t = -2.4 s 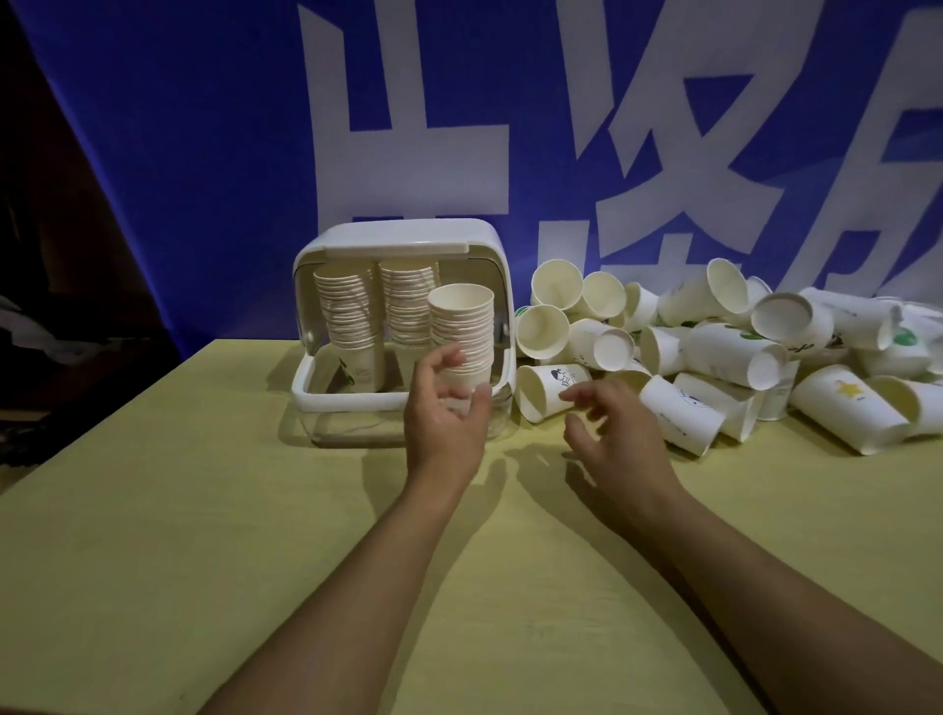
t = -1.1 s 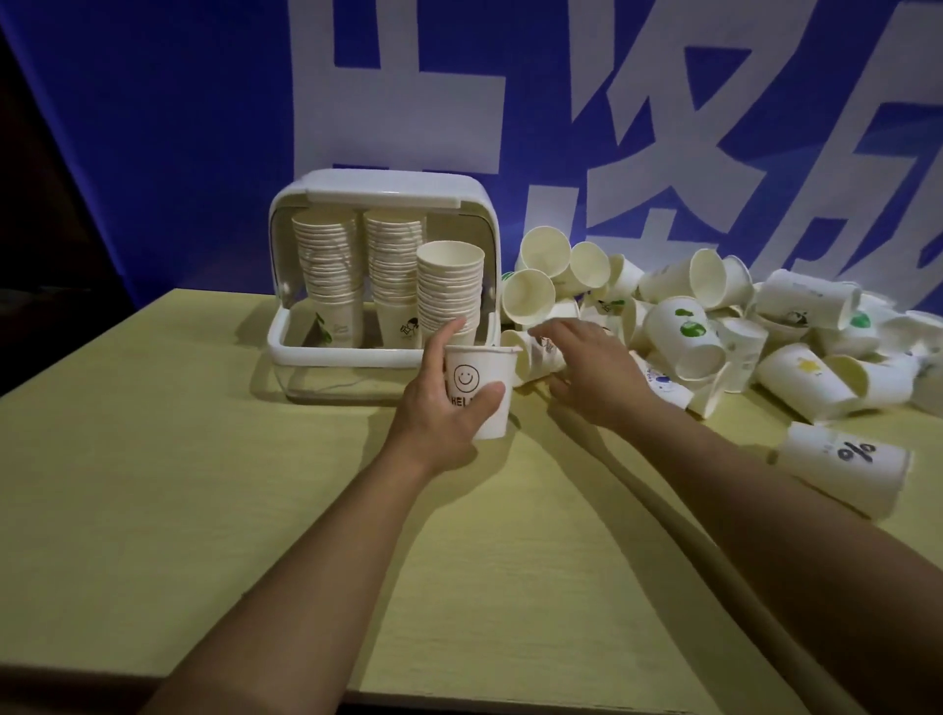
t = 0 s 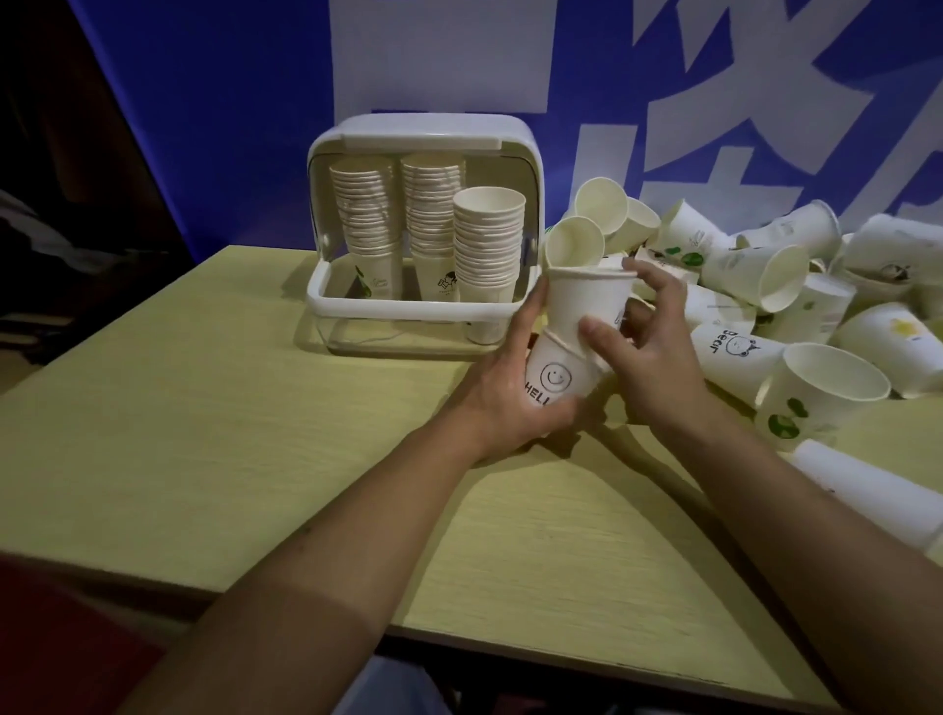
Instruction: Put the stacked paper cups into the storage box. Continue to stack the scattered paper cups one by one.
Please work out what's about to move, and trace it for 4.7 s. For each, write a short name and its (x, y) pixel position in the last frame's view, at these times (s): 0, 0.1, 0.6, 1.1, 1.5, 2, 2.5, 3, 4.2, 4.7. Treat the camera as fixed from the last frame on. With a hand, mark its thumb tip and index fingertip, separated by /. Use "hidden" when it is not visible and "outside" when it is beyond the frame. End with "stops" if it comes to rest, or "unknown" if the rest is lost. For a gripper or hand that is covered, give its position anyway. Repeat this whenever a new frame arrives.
smiley HELLO paper cup: (557, 374) (551, 368) (532, 361) (492, 86) hidden hidden hidden hidden hidden hidden
white paper cup with dark print: (586, 305) (565, 312) hidden hidden hidden hidden hidden hidden hidden hidden
tall stack of paper cups: (488, 258) (488, 258) (488, 258) (488, 258) (502, 246) (497, 236) (501, 224) (505, 233) stops
percent-sign paper cup: (869, 494) (869, 494) (869, 494) (869, 494) (869, 494) (869, 494) (869, 494) (869, 494) (782, 409) (718, 401)
left hand: (579, 399)/(540, 272) (576, 386)/(523, 266) (563, 366)/(530, 306) (515, 61)/(447, 19) (514, 229)/(489, 203) (519, 248)/(472, 184) (520, 241)/(483, 180) (503, 173)/(483, 153) (803, 374)/(769, 336) (777, 389)/(729, 311)
right hand: (581, 321)/(620, 268) (574, 330)/(595, 288) (565, 352)/(562, 318) (574, 353)/(565, 333) (573, 354)/(565, 332) (572, 361)/(557, 342) (572, 360)/(556, 350) (557, 375)/(540, 368) (775, 461)/(813, 419) (770, 413)/(805, 355)

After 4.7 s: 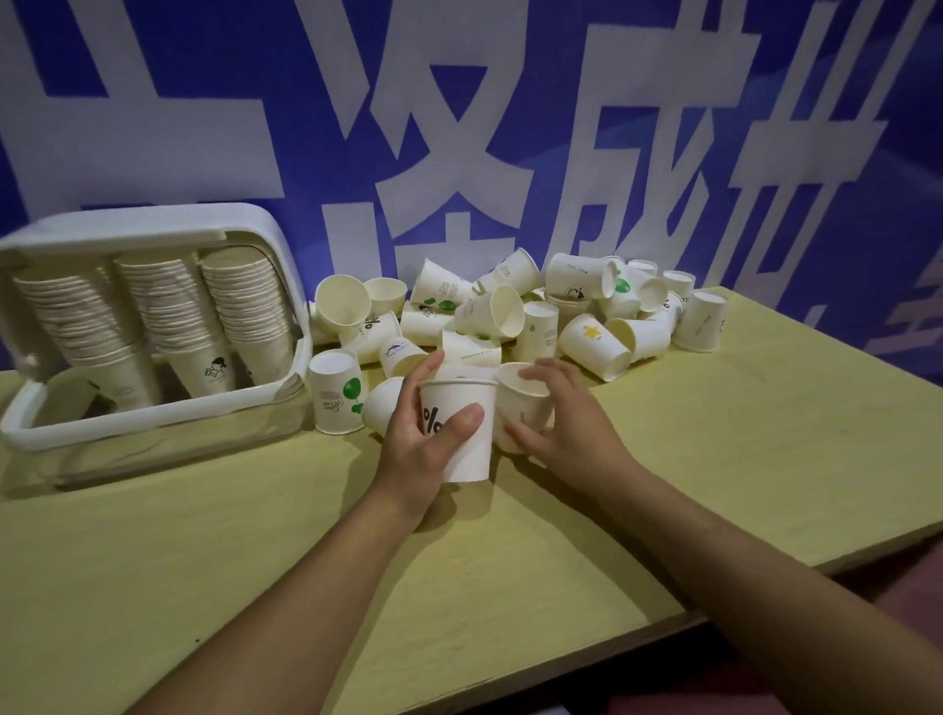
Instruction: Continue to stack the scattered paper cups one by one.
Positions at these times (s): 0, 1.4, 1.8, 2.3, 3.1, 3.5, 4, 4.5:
percent-sign paper cup: (457, 427) (557, 317) (576, 346) (587, 374) (672, 425) (679, 433) (622, 409) (593, 401)
blue-logo paper cup: (581, 277) (572, 271) (603, 238) hidden hidden hidden hidden hidden
cartoon-girl paper cup: (639, 339) (639, 339) (639, 339) (639, 339) (744, 349) (697, 336) (634, 357) hidden
white printed paper cup: hidden hidden hidden hidden (685, 333) (685, 333) (685, 333) (657, 334)
left hand: (481, 410)/(447, 352) (575, 286)/(577, 280) (610, 331)/(570, 262) (627, 364)/(584, 306) (721, 432)/(693, 363) (737, 432)/(681, 331) (662, 409)/(621, 329) (631, 404)/(599, 339)
right hand: (507, 423)/(519, 371) (558, 285)/(564, 250) (600, 219)/(623, 187) (647, 309)/(628, 303) (732, 330)/(772, 304) (725, 337)/(735, 343) (683, 362)/(666, 337) (634, 348)/(646, 325)

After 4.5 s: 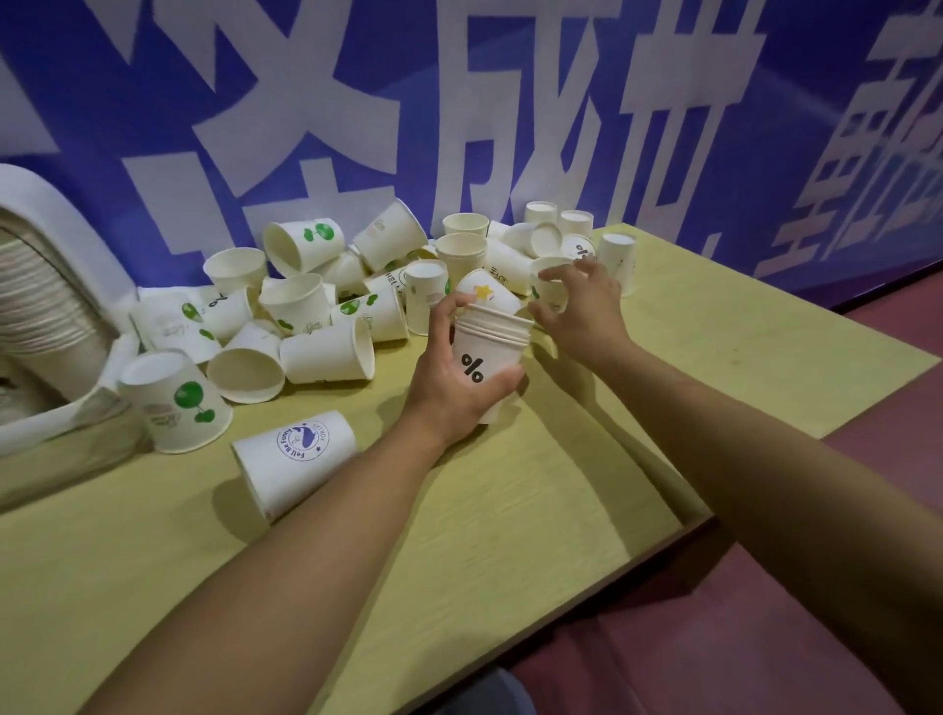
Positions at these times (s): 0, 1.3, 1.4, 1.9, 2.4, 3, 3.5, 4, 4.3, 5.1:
percent-sign paper cup: (485, 369) (489, 373) (485, 371) (484, 362) (493, 375) (516, 393) (497, 379) (514, 389) (519, 392) (525, 399)
blue-logo paper cup: (614, 261) (614, 261) (614, 261) (611, 259) (607, 266) (523, 285) hidden hidden hidden hidden
percent-sign paper cup: (578, 249) (578, 249) (578, 249) (578, 249) (578, 249) (578, 249) (578, 249) (678, 330) (675, 333) (538, 274)
left hand: (522, 369)/(479, 299) (532, 378)/(482, 285) (528, 374)/(483, 295) (525, 362)/(475, 287) (536, 378)/(493, 297) (556, 395)/(508, 308) (542, 378)/(485, 292) (557, 392)/(509, 299) (562, 397)/(515, 299) (570, 403)/(510, 295)
right hand: (530, 301)/(541, 274) (499, 312)/(499, 281) (532, 282)/(531, 266) (598, 272)/(618, 241) (604, 262)/(639, 237) (532, 281)/(543, 246) (551, 309)/(533, 304) (677, 345)/(657, 301) (667, 354)/(655, 300) (556, 283)/(579, 258)

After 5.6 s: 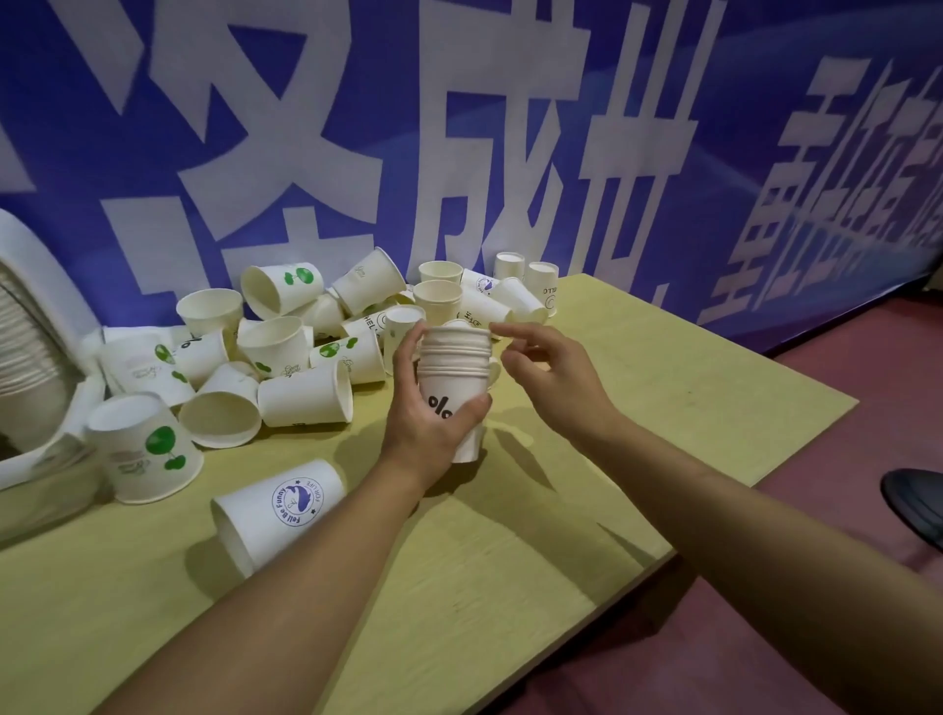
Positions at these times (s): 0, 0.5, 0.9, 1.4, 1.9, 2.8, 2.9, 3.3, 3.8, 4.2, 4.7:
percent-sign paper cup: (452, 404) (416, 399) (459, 413) (323, 527) (106, 607) outside outside (29, 652) outside outside outside
yellow-star paper cup: (465, 351) (469, 359) (523, 373) (417, 340) (93, 459) hidden hidden hidden hidden hidden hidden
blue-logo paper cup: (278, 515) (278, 515) (278, 515) (278, 515) (278, 515) (234, 463) (214, 431) outside hidden hidden hidden
green-leaf paper cup: (143, 447) (143, 447) (143, 447) (143, 447) (143, 447) (143, 447) (143, 447) (139, 449) (134, 451) (118, 429) outside
left hand: (488, 395)/(426, 321) (442, 378)/(379, 332) (497, 402)/(440, 335) (376, 510)/(282, 363) (197, 554)/outside (42, 616)/outside (61, 628)/outside (120, 600)/outside outside outside outside
right hand: (506, 347)/(491, 323) (457, 353)/(474, 310) (511, 380)/(519, 333) (418, 354)/(448, 263) (177, 478)/(152, 398) (233, 481)/(206, 407) (216, 447)/(213, 361) (42, 479)/(61, 405) (129, 442)/(132, 407) (121, 421)/(147, 422) outside

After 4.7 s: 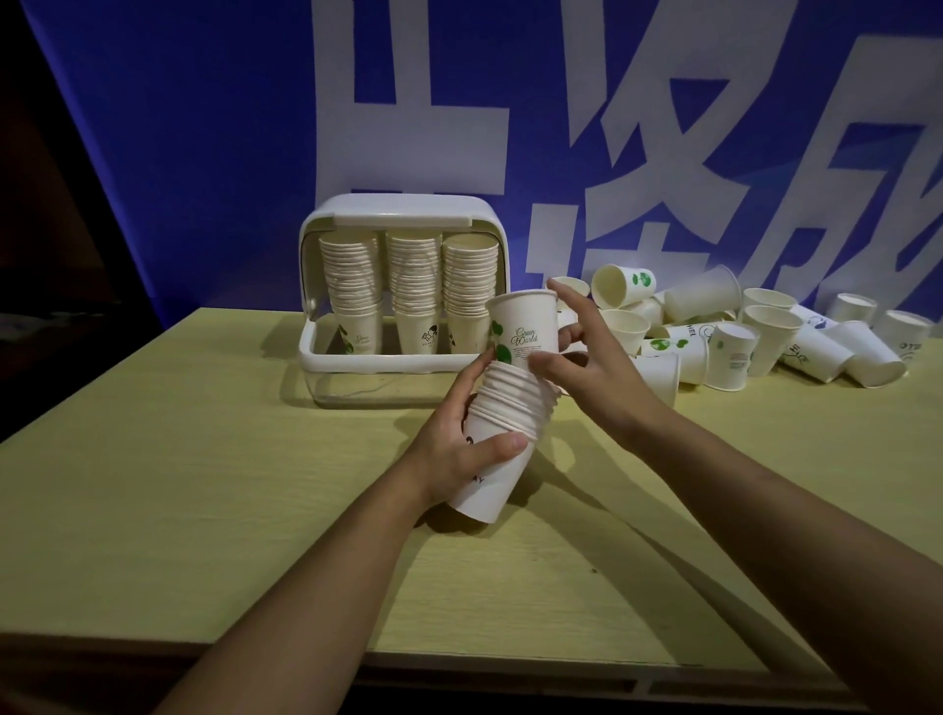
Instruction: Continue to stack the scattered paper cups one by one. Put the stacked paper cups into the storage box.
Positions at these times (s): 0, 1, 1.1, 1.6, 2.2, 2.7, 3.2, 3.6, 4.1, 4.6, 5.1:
percent-sign paper cup: (497, 454) (339, 283) (346, 291) (358, 327) (363, 329) hidden hidden hidden hidden hidden hidden
cartoon-girl paper cup: (866, 354) (866, 354) (866, 354) (866, 354) (866, 354) (866, 354) (861, 349) (871, 362) (874, 380) (803, 379) (808, 381)
left hand: (527, 441)/(493, 347) (353, 272)/(287, 227) (361, 284)/(302, 243) (373, 329)/(329, 290) (365, 280)/(334, 252) (746, 322)/(750, 313) (823, 417)/(844, 404) (823, 414)/(843, 404) (849, 393)/(845, 361) (830, 374)/(805, 331) (835, 379)/(808, 333)
right hand: (527, 350)/(547, 278) (443, 398)/(429, 379) (441, 397)/(427, 380) (441, 398)/(427, 381) (456, 396)/(442, 377) (834, 369)/(811, 358) (873, 348)/(875, 331) (845, 351)/(866, 320) (880, 372)/(914, 336) (894, 341)/(886, 325) (906, 329)/(914, 327)

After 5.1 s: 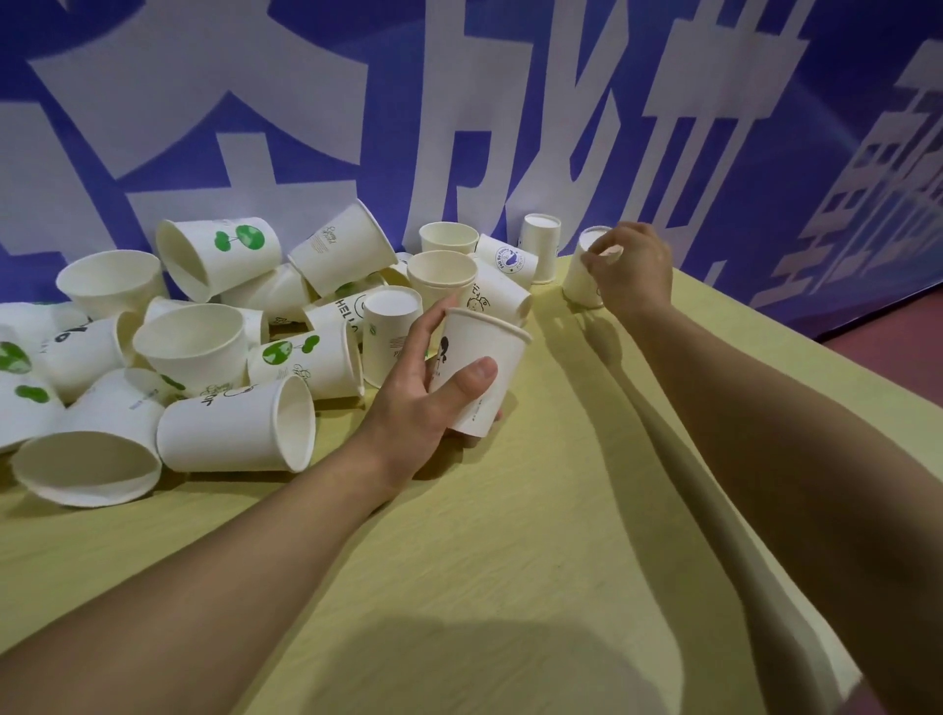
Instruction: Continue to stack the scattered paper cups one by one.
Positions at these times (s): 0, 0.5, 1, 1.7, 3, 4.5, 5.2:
cartoon-girl paper cup: (474, 372) (492, 409) (479, 408) (436, 387) (479, 446) (450, 389) (472, 420)
smiley HELLO paper cup: (589, 267) (546, 281) (478, 304) hidden hidden hidden hidden
paper cup with Hi doodle: (501, 293) (501, 293) (501, 293) (501, 293) (552, 322) hidden hidden
blue-logo paper cup: (507, 261) (507, 261) (507, 261) (507, 261) (507, 261) (501, 262) (494, 300)
left hand: (497, 369)/(467, 295) (515, 410)/(490, 302) (515, 410)/(469, 294) (429, 318)/(427, 318) (507, 401)/(477, 295) (456, 339)/(447, 302) (499, 371)/(453, 286)
right hand: (585, 253)/(592, 248) (569, 320)/(616, 257) (517, 323)/(559, 257) (504, 295)/(509, 260) (533, 325)/(593, 259) (496, 287)/(494, 231) (506, 314)/(523, 258)

